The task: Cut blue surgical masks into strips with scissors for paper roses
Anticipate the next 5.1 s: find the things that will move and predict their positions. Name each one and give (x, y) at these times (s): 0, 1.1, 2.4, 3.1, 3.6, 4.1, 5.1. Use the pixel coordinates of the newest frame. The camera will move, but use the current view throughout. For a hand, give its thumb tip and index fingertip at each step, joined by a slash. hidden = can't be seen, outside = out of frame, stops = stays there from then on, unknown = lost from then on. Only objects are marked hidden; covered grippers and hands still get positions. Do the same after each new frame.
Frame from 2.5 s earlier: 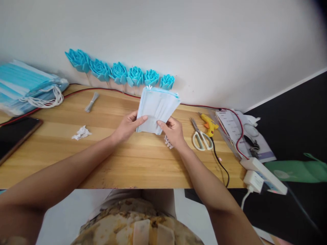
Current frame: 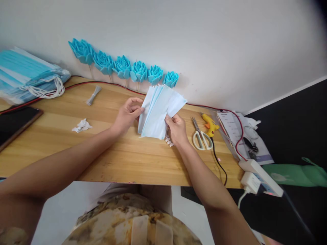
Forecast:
stack of light blue mask sheets without ear loops: (158, 112) (155, 115) (155, 115) (152, 116) (147, 117) (153, 119) (153, 117)
left hand: (146, 109)/(142, 104) (151, 114)/(143, 119) (141, 104)/(145, 107) (146, 107)/(139, 115) (143, 102)/(142, 108) (143, 104)/(143, 116) unknown
right hand: (164, 115)/(164, 115) (160, 118)/(159, 117) (162, 117)/(162, 110) (161, 117)/(160, 112) (183, 112)/(179, 113) (161, 117)/(161, 115) (163, 116)/(164, 118)

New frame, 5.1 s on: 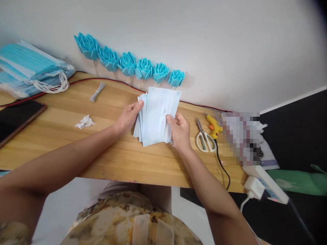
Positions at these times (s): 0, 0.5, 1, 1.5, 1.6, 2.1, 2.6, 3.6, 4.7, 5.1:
stack of light blue mask sheets without ear loops: (157, 116) (163, 108) (161, 109) (162, 112) (162, 109) (162, 111) (163, 109) (166, 113) (162, 112) (160, 111)
right hand: (167, 115)/(168, 117) (161, 122)/(171, 102) (162, 120)/(165, 108) (164, 118)/(167, 107) (164, 118)/(167, 107) (160, 120)/(160, 116) (161, 120)/(162, 114) (165, 121)/(162, 119) (162, 120)/(160, 118) (157, 122)/(157, 120)

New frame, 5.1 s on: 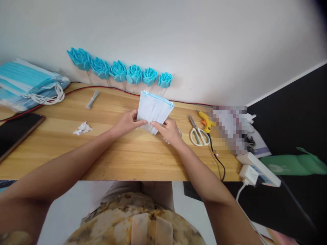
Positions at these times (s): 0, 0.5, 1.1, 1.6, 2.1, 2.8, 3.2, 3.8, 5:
stack of light blue mask sheets without ear loops: (153, 112) (155, 113) (157, 111) (155, 113) (155, 113) (154, 114) (155, 114) (152, 112) (178, 112)
left hand: (148, 122)/(146, 116) (148, 121)/(147, 111) (146, 118)/(145, 117) (147, 122)/(145, 123) (149, 124)/(142, 126) (150, 121)/(148, 119) (149, 122)/(147, 119) (151, 120)/(149, 118) (177, 107)/(162, 113)

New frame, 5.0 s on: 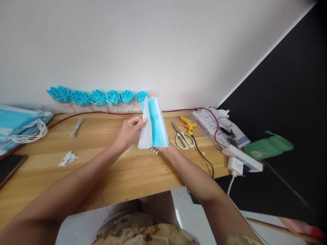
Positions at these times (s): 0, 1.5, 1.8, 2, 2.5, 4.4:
stack of light blue mask sheets without ear loops: (153, 125) (152, 123) (152, 122) (149, 123) (141, 127) (146, 125)
left hand: (150, 121)/(140, 128) (128, 119)/(124, 110) (134, 124)/(128, 110) (136, 126)/(136, 116) (140, 127)/(139, 133) (134, 125)/(137, 126)

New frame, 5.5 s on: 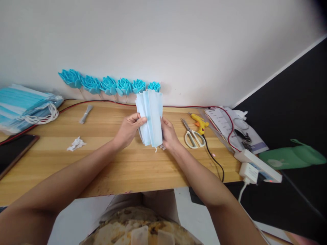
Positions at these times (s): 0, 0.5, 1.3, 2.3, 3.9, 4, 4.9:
stack of light blue mask sheets without ear loops: (150, 118) (165, 117) (152, 115) (156, 116) (149, 113) (149, 113) (149, 124)
left hand: (149, 118)/(143, 123) (151, 119)/(144, 101) (148, 116)/(144, 124) (142, 117)/(146, 117) (144, 117)/(140, 116) unknown

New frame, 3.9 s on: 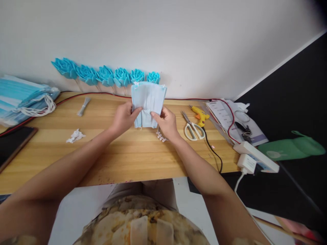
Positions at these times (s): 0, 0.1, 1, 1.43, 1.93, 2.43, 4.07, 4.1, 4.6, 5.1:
stack of light blue mask sheets without ear loops: (148, 105) (148, 105) (148, 115) (147, 119) (144, 115) (143, 116) (137, 120) (137, 118) (142, 111) (145, 110)
right hand: (152, 112)/(152, 111) (152, 112)/(152, 111) (142, 124)/(148, 120) (141, 123)/(143, 122) (143, 121)/(145, 122) (143, 121)/(145, 120) (150, 122)/(142, 115) (150, 121)/(143, 115) (146, 118)/(145, 115) (145, 119)/(144, 115)

